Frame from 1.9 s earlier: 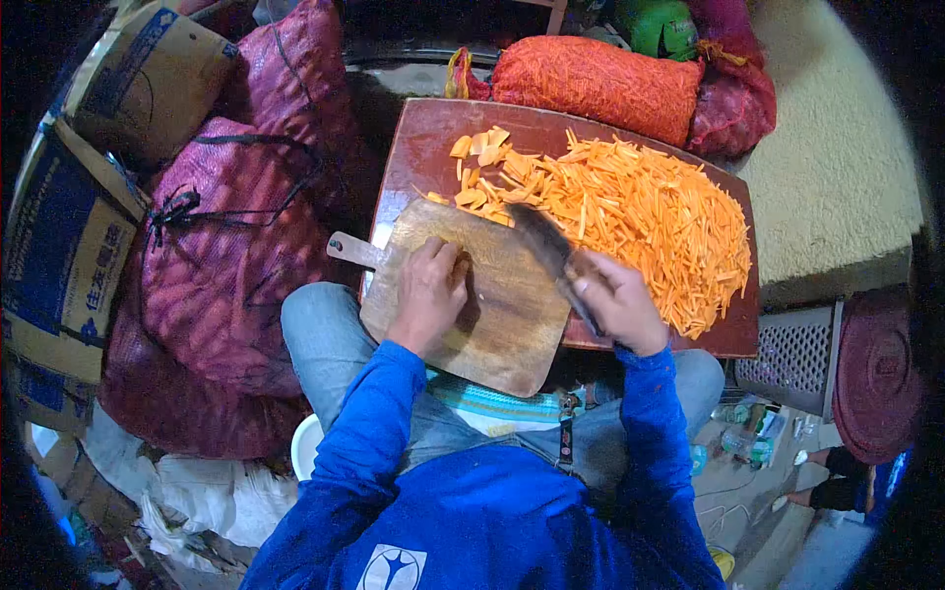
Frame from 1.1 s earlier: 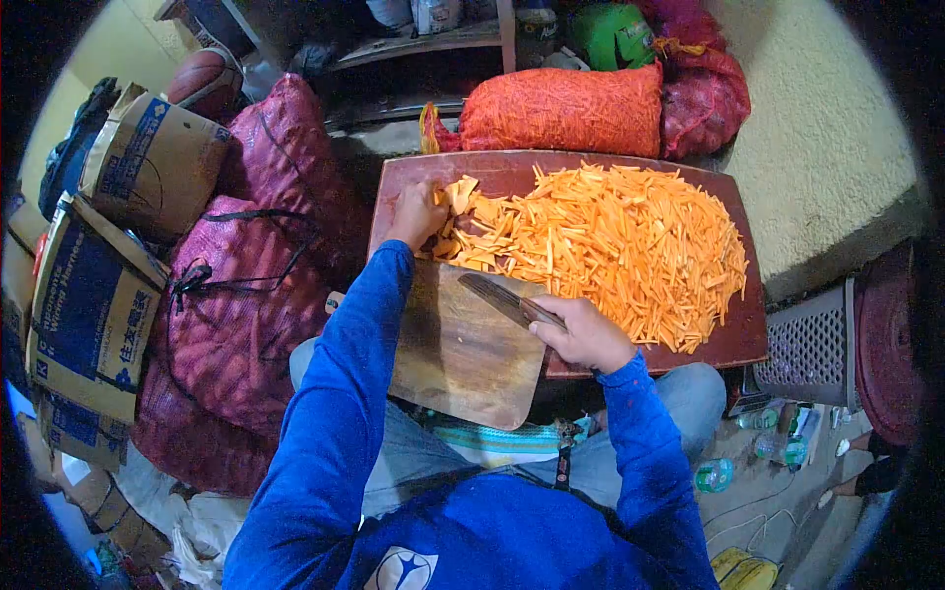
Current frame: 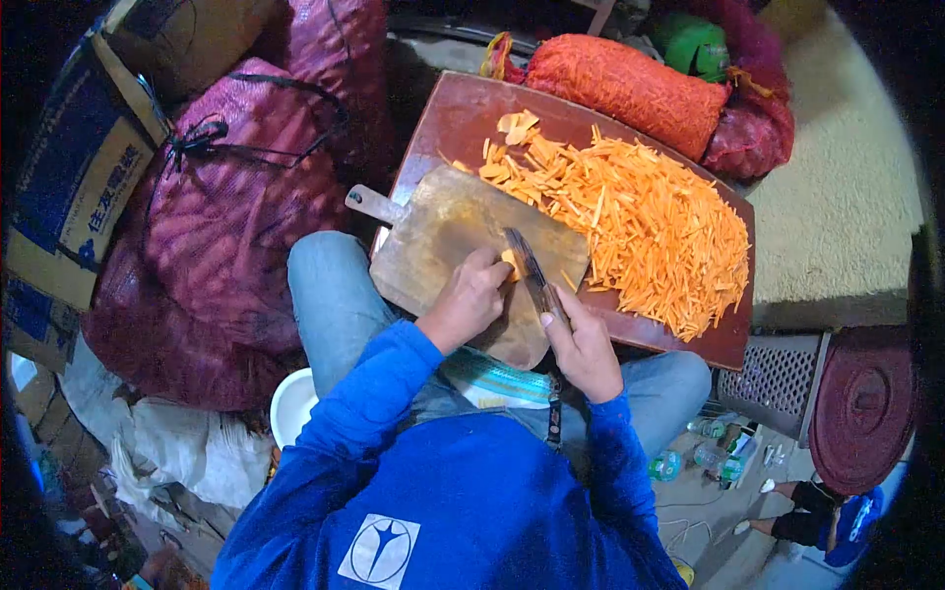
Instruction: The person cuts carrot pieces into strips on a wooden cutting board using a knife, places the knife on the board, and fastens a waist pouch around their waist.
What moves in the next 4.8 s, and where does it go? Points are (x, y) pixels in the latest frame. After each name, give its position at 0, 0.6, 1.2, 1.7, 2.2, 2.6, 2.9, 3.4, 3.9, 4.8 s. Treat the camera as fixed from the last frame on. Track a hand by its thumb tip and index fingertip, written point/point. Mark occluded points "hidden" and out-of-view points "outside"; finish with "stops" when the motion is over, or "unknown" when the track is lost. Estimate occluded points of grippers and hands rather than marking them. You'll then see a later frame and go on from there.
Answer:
kitchen knife: (536, 277) (527, 286) (513, 260) (520, 268) (516, 273) (511, 268) (548, 260) (610, 246) (564, 252) (571, 252)
left hand: (501, 284)/(508, 270) (495, 286)/(506, 273) (494, 285)/(506, 271) (492, 287)/(502, 272) (489, 285)/(500, 271) (489, 292)/(499, 275) (483, 278)/(486, 266) (474, 254)/(476, 249) (489, 210)/(495, 194) (526, 166)/(533, 162)
right hand: (546, 319)/(546, 290) (531, 325)/(537, 297) (520, 297)/(525, 268) (525, 302)/(530, 274) (523, 313)/(527, 289) (517, 311)/(527, 288) (549, 300)/(552, 274) (615, 272)/(619, 252) (580, 282)/(578, 271) (583, 285)/(576, 261)

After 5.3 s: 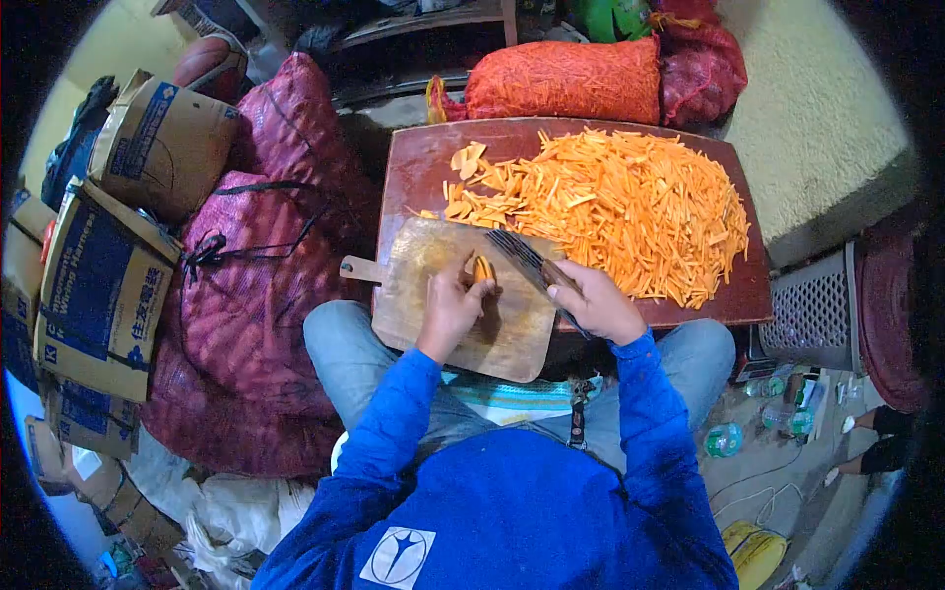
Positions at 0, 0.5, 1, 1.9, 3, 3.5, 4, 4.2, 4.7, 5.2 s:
kitchen knife: (532, 265) (513, 291) (532, 278) (461, 288) (465, 295) (463, 293) (480, 292) (474, 298) (527, 238) (528, 247)
stack of carrot slices: (481, 268) (451, 280) (459, 288) (464, 290) (453, 285) (450, 285) (462, 285) hidden hidden hidden
left hand: (484, 282)/(474, 251) (453, 290)/(446, 266) (459, 301)/(456, 282) (453, 310)/(457, 295) (455, 311)/(456, 300) (450, 311)/(458, 291) (446, 293)/(446, 285) (434, 284)/(433, 275) (458, 240)/(460, 216) (470, 157)/(467, 137)
right hand: (552, 290)/(546, 278) (536, 318)/(532, 296) (545, 306)/(543, 288) (477, 319)/(477, 287) (478, 326)/(478, 302) (481, 324)/(479, 296) (498, 327)/(497, 298) (500, 323)/(499, 296) (547, 265)/(540, 241) (540, 271)/(533, 246)

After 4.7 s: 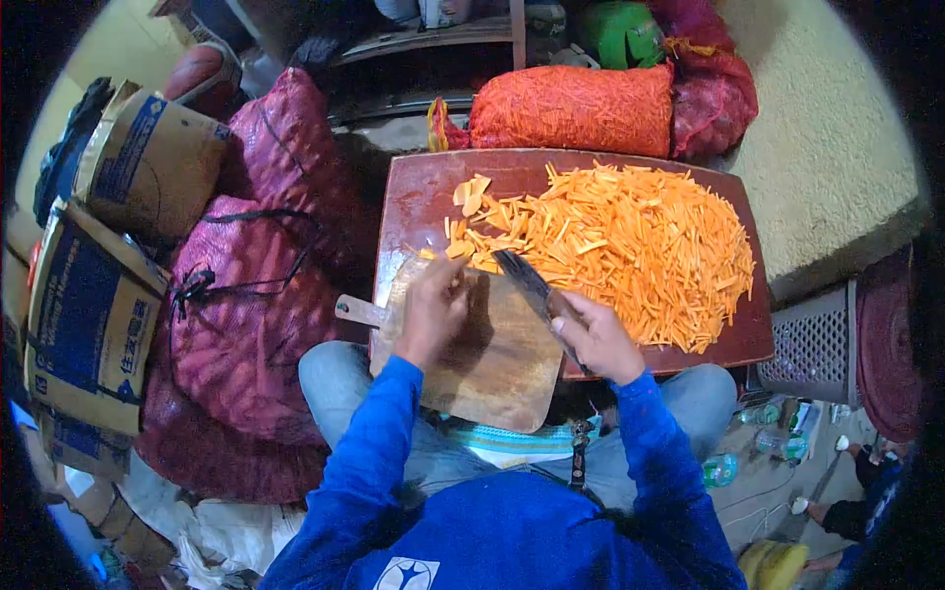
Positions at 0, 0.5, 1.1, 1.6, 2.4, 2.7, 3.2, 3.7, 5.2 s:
kitchen knife: (536, 291) (536, 300) (535, 295) (535, 302) (515, 361) (525, 377) (526, 371) (519, 377) (475, 342)
stack of carrot slices: (471, 193) (476, 185) (467, 192) (481, 326) (482, 343) (485, 342) (485, 342) (487, 340) (482, 350)
left hand: (462, 288)/(464, 262) (474, 191)/(471, 169) (466, 179)/(467, 169) (470, 336)/(468, 312) (479, 358)/(471, 327) (479, 357)/(478, 332) (484, 361)/(479, 344) (469, 366)/(476, 349) (467, 362)/(472, 346)
right hand: (556, 320)/(548, 293) (548, 326)/(541, 298) (549, 321)/(540, 293) (547, 327)/(537, 301) (531, 401)/(531, 372) (537, 419)/(540, 389) (535, 409)/(537, 377) (529, 415)/(533, 378) (495, 374)/(493, 347)

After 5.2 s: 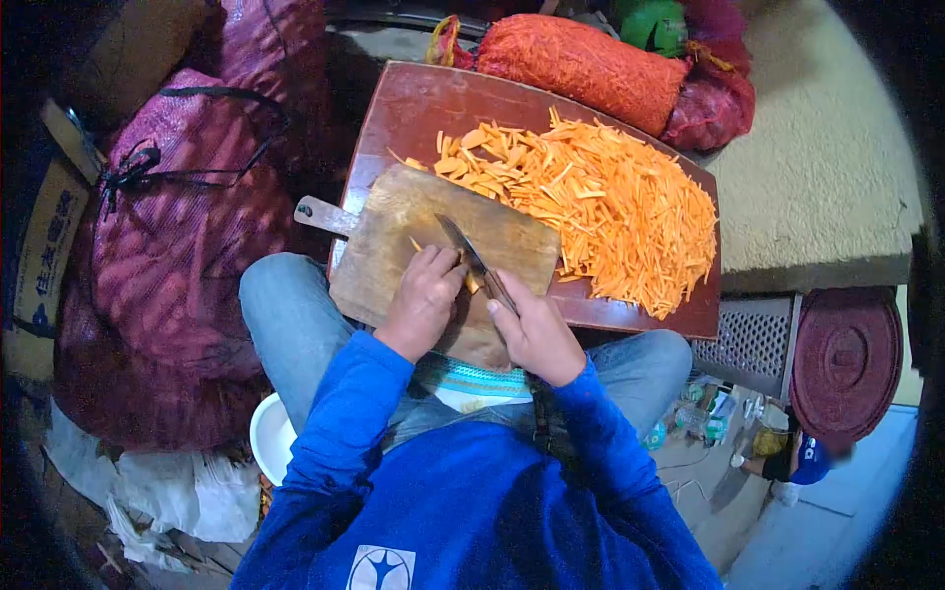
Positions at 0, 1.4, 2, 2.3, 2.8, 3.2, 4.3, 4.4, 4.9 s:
kitchen knife: (477, 265) (478, 286) (473, 279) (482, 295) (564, 231) (510, 267) (564, 240) (563, 240) (564, 247)
stack of carrot slices: hidden hidden hidden hidden hidden hidden (477, 139) (482, 138) (481, 189)
left hand: (453, 288)/(461, 271) (445, 284)/(455, 270) (444, 281)/(457, 268) (404, 242)/(414, 226) (410, 247)/(411, 224) (430, 249)/(438, 232) (461, 147)/(472, 126) (469, 143)/(477, 131) (480, 199)/(481, 182)
right hand: (496, 303)/(495, 274) (499, 328)/(497, 294) (491, 321)/(493, 297) (504, 343)/(502, 309) (561, 264)/(564, 241) (531, 299)/(521, 274) (571, 276)/(566, 260) (570, 273)/(567, 260) (574, 270)/(575, 261)

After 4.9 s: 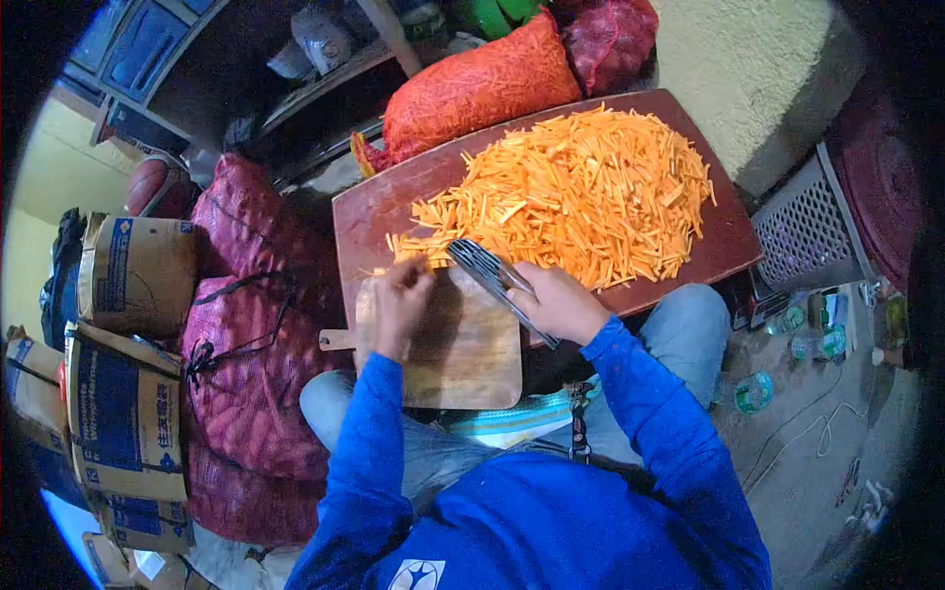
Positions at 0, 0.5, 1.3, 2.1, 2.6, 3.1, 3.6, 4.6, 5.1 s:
kitchen knife: (495, 279) (493, 282) (469, 344) (465, 344) (467, 344) (469, 341) (470, 336) (460, 345) (460, 348)
stack of carrot slices: (424, 265) (462, 306) (442, 333) (449, 336) (451, 331) (452, 330) (450, 329) (457, 333) (461, 334)
left hand: (426, 274)/(422, 259) (451, 316)/(449, 296) (440, 354)/(442, 336) (443, 345)/(439, 337) (446, 356)/(451, 339) (440, 353)/(448, 331) (440, 350)/(448, 330) (446, 351)/(446, 329) (447, 358)/(444, 335)
right hand: (511, 294)/(518, 283) (513, 301)/(508, 281) (486, 380)/(482, 352) (479, 375)/(471, 340) (482, 375)/(473, 341) (482, 375)/(477, 347) (483, 368)/(481, 337) (476, 373)/(476, 353) (477, 379)/(474, 360)

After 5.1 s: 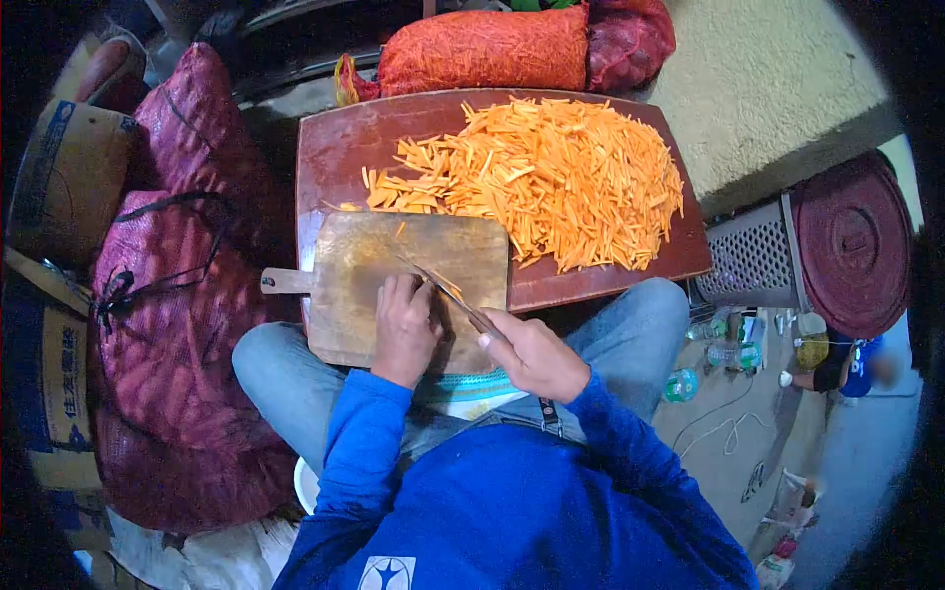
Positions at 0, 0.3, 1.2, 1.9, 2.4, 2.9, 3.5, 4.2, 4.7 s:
kitchen knife: (461, 304) (443, 290) (434, 306) (455, 298) (421, 264) (508, 219) (511, 217) (511, 222) (469, 271)
stack of carrot slices: hidden hidden hidden hidden hidden hidden (392, 185) (409, 248) (409, 254)
left hand: (429, 314)/(432, 288) (428, 312)/(429, 286) (413, 313)/(414, 299) (373, 287)/(370, 284) (392, 301)/(387, 292) (394, 283)/(387, 281) (388, 193)/(379, 190) (399, 251)/(389, 224) (400, 281)/(401, 261)
right hand: (481, 340)/(472, 318) (466, 322)/(459, 293) (458, 344)/(451, 312) (488, 329)/(481, 317) (451, 286)/(445, 289) (532, 233)/(522, 238) (530, 228)/(519, 237) (525, 233)/(520, 246) (492, 300)/(483, 290)

